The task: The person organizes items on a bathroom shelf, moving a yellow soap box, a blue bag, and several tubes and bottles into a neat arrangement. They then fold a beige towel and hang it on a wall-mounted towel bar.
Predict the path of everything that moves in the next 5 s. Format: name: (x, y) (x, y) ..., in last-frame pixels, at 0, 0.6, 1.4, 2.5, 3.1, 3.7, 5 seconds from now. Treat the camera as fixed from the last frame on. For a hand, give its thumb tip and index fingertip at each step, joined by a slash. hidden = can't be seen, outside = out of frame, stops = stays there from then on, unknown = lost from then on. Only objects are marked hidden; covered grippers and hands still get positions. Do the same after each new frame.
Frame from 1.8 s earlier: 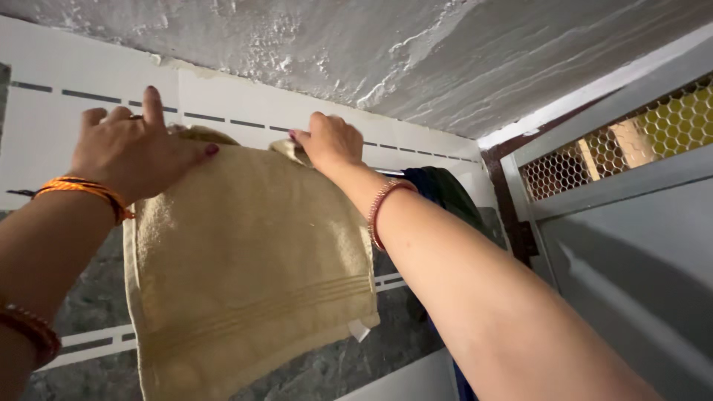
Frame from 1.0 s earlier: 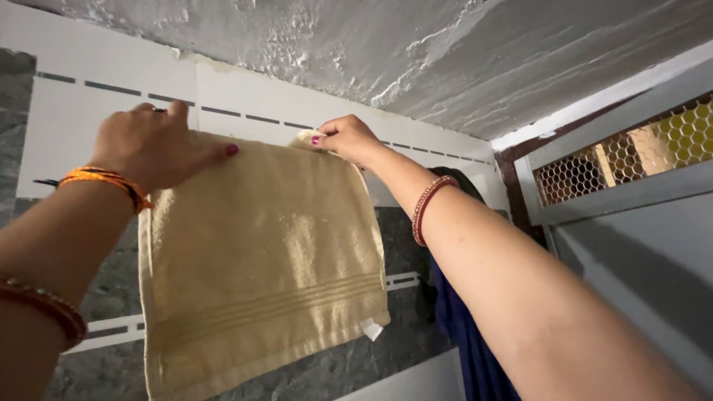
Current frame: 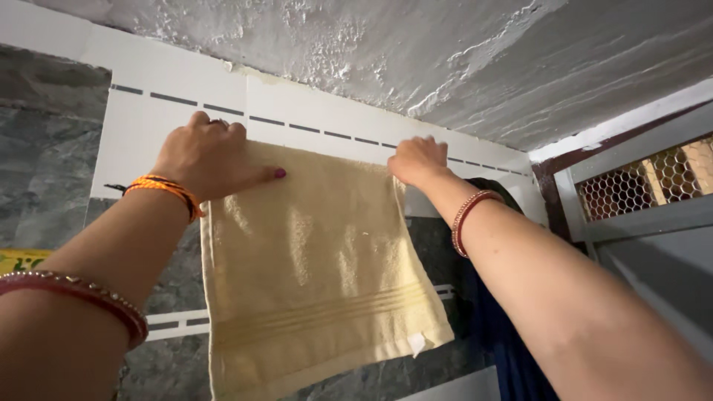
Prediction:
beige hand towel: (314, 265) (318, 267) (306, 272) (320, 268) (313, 257) (330, 270) (325, 258)
left hand: (280, 176)/(225, 150) (284, 175)/(232, 154) (300, 162)/(239, 167) (253, 168)/(197, 124) (251, 230)/(244, 233) (230, 187)/(232, 184) (255, 253)/(236, 274)
right hand: (387, 161)/(403, 164) (375, 160)/(396, 169) (373, 192)/(403, 178) (396, 150)/(402, 145) (396, 233)/(392, 232) (408, 224)/(410, 226) (422, 236)/(418, 246)

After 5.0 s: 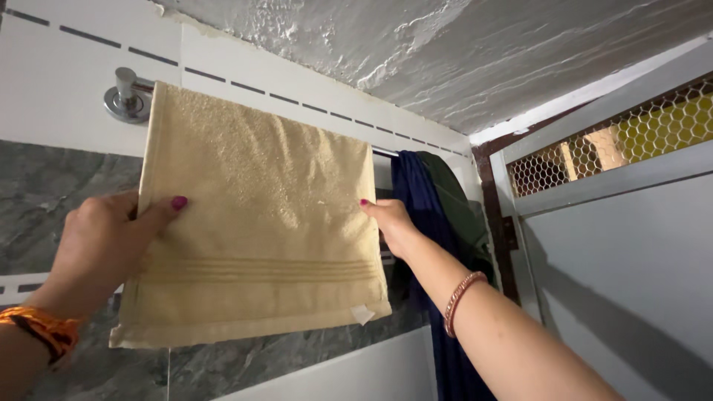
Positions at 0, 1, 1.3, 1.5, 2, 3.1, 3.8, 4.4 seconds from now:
beige hand towel: (261, 218) (251, 208) (250, 217) (224, 231) hidden hidden hidden hidden
left hand: (179, 205)/(158, 228) (159, 244)/(138, 240) (164, 276)/(109, 224) (220, 340)/(185, 253) outside/(259, 312) outside/(271, 330) outside outside
right hand: (361, 202)/(357, 212) (359, 224)/(353, 213) (358, 238)/(358, 223) (341, 272)/(374, 231) (294, 368)/(288, 317) outside/(294, 340) outside outside

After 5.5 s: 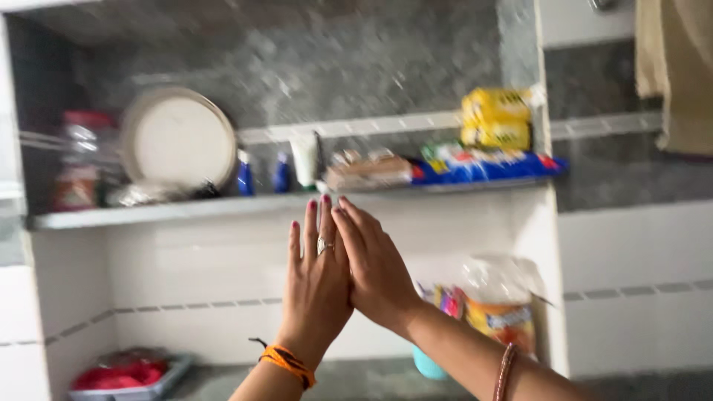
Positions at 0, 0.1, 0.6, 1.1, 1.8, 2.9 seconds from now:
left hand: (342, 262)/(338, 208) (303, 248)/(293, 193) (163, 260)/(135, 194) (202, 235)/(178, 174) (442, 234)/(421, 169) (409, 272)/(374, 210)
right hand: (347, 257)/(338, 210) (307, 246)/(300, 194) (203, 254)/(194, 203) (233, 224)/(220, 176) (446, 202)/(437, 156) (402, 265)/(394, 208)

